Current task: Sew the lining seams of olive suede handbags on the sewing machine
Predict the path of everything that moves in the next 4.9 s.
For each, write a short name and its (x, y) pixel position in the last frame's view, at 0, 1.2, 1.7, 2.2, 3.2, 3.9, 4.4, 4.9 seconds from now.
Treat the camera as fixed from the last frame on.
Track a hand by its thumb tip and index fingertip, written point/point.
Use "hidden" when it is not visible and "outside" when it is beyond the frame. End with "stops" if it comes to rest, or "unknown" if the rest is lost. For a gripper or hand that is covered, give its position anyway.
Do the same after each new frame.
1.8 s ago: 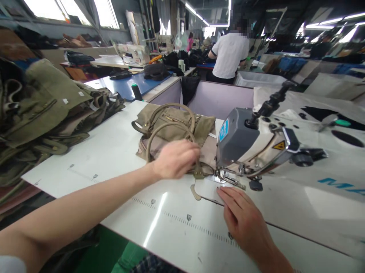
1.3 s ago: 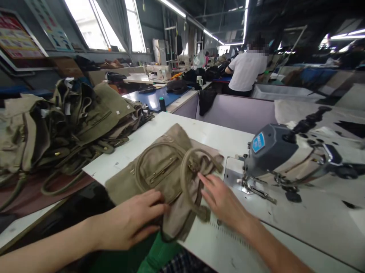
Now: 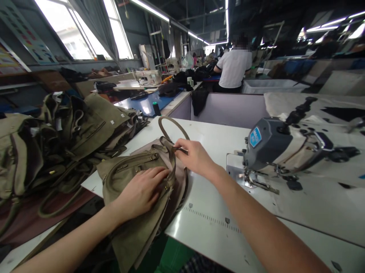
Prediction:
olive suede handbag: (145, 193) (148, 175) (162, 206) (159, 225) (164, 225) (160, 229) (164, 229) (164, 230)
left hand: (156, 189)/(171, 173) (164, 134)/(166, 132) (204, 188)/(212, 186) (219, 181)/(223, 181) (222, 179)/(219, 175) (222, 180)/(219, 175) (225, 188)/(219, 179) (224, 189)/(216, 179)
right hand: (180, 152)/(176, 152) (146, 259)/(148, 238) (199, 261)/(196, 263) outside (243, 246)/(233, 225) (241, 252)/(226, 230) (243, 257)/(225, 254) (247, 272)/(229, 256)

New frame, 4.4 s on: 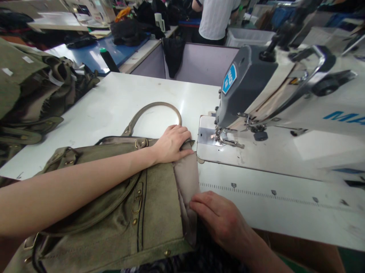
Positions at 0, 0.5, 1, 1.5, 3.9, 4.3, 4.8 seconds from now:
olive suede handbag: (117, 205) (118, 205) (117, 204) (151, 147) (143, 182) (142, 176) (143, 178)
left hand: (194, 151)/(189, 143) (193, 152)/(186, 143) (190, 145)/(186, 140) (209, 128)/(206, 124) outside (185, 175)/(206, 164) (194, 176)/(222, 175)
right hand: (202, 210)/(186, 210) (206, 218)/(190, 210) (203, 215)/(188, 205) (208, 176)/(200, 178) (220, 211)/(201, 205) (214, 215)/(200, 206) (215, 218)/(201, 210)

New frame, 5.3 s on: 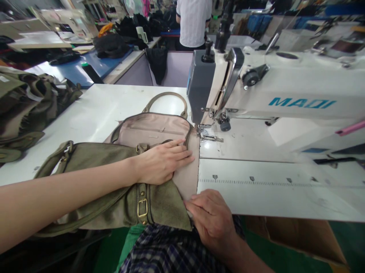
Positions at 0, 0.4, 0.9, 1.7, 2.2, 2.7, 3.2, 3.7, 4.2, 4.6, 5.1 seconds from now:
olive suede handbag: (123, 176) (128, 177) (133, 165) (143, 136) (137, 155) (131, 169) (127, 167) (128, 169) (127, 169) (127, 167) (129, 166)
left hand: (175, 170)/(196, 161) (188, 181)/(200, 168) (188, 169)/(200, 161) (178, 133)/(180, 139) (183, 192)/(183, 182) (169, 166)/(180, 159) (173, 158)/(185, 153) (173, 159)/(185, 153) (172, 157)/(183, 154) (173, 159)/(191, 145) (172, 157)/(191, 145)
right hand: (194, 207)/(183, 207) (199, 214)/(187, 216) (201, 191)/(198, 203) (199, 153)/(193, 158) (199, 169)/(185, 167) (205, 173)/(190, 165) (198, 163)/(189, 156) (203, 161)/(194, 154) (195, 175)/(188, 170) (193, 169)/(184, 168) (197, 147)/(191, 148)

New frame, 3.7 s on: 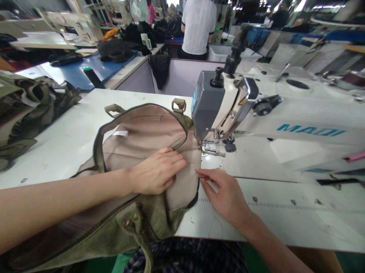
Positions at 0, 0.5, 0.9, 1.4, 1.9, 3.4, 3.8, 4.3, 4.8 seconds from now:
olive suede handbag: (125, 188) (124, 187) (124, 186) (127, 185) (131, 182) (136, 179) (138, 185) (140, 185) (146, 169)
left hand: (173, 176)/(187, 170) (173, 174)/(185, 171) (173, 176)/(193, 161) (173, 174)/(193, 161) (173, 180)/(195, 163) (172, 263)/(192, 218) (160, 242)/(187, 220) (161, 246)/(188, 210) (180, 198)/(189, 185)
right hand: (206, 179)/(196, 171) (196, 194)/(190, 188) (195, 190)/(186, 189) (199, 164)/(192, 163) (200, 166)/(192, 166) (200, 219)/(189, 226) (201, 237)/(187, 236) (201, 240)/(190, 236) (206, 204)/(194, 202)

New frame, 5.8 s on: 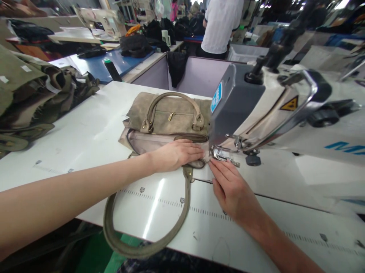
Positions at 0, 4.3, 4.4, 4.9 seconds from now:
olive suede handbag: hidden (97, 197) (97, 203) (79, 215)
left hand: (192, 159)/(205, 157) (69, 78)/(64, 63) (110, 106)/(111, 92) (155, 152)/(150, 144)

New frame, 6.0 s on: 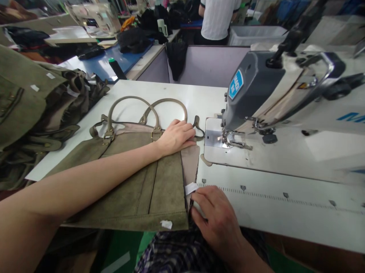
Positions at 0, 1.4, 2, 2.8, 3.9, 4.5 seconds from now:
olive suede handbag: (128, 178) (129, 178) (129, 180) (126, 194) (163, 167) (162, 159)
left hand: (197, 144)/(190, 137) (197, 142)/(194, 138) (198, 146)/(193, 138) (198, 146)/(194, 143) (220, 133)/(219, 131) (218, 128)/(217, 128)
right hand: (196, 200)/(190, 203) (195, 217)/(183, 219) (196, 210)/(183, 205) (200, 222)/(186, 214) (228, 194)/(213, 192) (224, 185)/(212, 176)

